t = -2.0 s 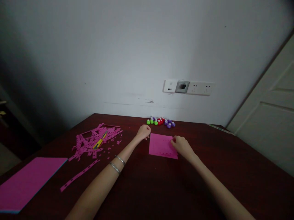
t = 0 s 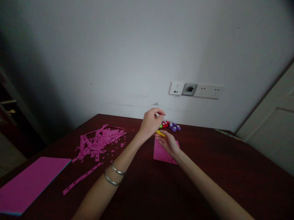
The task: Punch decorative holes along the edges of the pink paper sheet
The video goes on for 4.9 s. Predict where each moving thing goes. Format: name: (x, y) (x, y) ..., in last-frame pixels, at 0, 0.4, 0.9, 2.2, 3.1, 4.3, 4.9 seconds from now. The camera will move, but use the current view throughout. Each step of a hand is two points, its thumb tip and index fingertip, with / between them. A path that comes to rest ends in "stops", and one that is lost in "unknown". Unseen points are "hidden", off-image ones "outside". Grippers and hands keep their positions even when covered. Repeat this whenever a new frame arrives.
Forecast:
yellow utility knife: (145, 131) (195, 147) (198, 148) (201, 154) (193, 182) (183, 178) (182, 176)
pink paper sheet with punched edges: (165, 153) (165, 153) (179, 151) (178, 181) (175, 184) (173, 188) (174, 188)
left hand: (165, 119)/(170, 119) (163, 140)/(164, 140) (166, 151)/(165, 143) (171, 196)/(171, 178) (173, 200)/(174, 173) (170, 201)/(175, 172) (170, 200)/(176, 173)

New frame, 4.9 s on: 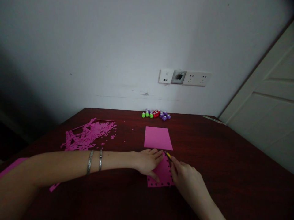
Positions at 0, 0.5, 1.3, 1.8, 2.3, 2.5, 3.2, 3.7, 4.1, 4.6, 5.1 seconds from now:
yellow utility knife: (170, 158) (170, 158) (169, 156) (169, 157) (169, 157) (168, 157) (170, 162) (173, 169) (174, 176) (177, 186) (180, 187)
left hand: (160, 180)/(165, 156) (160, 181)/(164, 155) (160, 185)/(165, 154) (162, 185)/(165, 156) (162, 183)/(164, 157) (162, 183)/(165, 157) (163, 185)/(165, 157) (164, 182)/(166, 156) (164, 184)/(166, 155) (165, 185)/(167, 155) (166, 181)/(161, 154)
right hand: (174, 166)/(170, 157) (174, 166)/(170, 160) (172, 166)/(169, 158) (172, 168)/(169, 157) (173, 170)/(170, 158) (173, 171)/(169, 159) (178, 178)/(172, 165) (179, 187)/(174, 174) (181, 198)/(175, 182) (186, 213)/(176, 192) (192, 211)/(181, 190)

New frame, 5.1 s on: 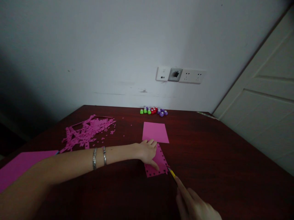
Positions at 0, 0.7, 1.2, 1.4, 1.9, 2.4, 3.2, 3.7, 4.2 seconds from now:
yellow utility knife: (173, 175) (183, 166) (177, 160) (173, 159) (171, 156) (170, 156) (169, 155) (168, 154) (168, 157)
left hand: (161, 170)/(158, 148) (148, 163)/(156, 159) (155, 160)/(156, 157) (154, 161)/(159, 156) (154, 160)/(161, 153) (157, 164)/(163, 151) stops
right hand: (182, 193)/(174, 177) (189, 179)/(184, 166) (181, 170)/(177, 160) (180, 167)/(172, 158) (175, 163)/(170, 156) (175, 163)/(170, 156) (173, 165)/(169, 155) (172, 165)/(168, 155) (173, 170)/(169, 159)

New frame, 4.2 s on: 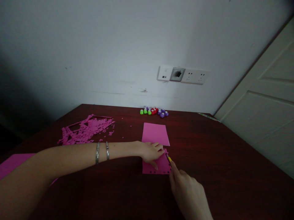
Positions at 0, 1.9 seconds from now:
pink paper sheet with punched edges: (157, 161) (153, 167)
left hand: (159, 166)/(165, 154) (163, 162)/(156, 151)

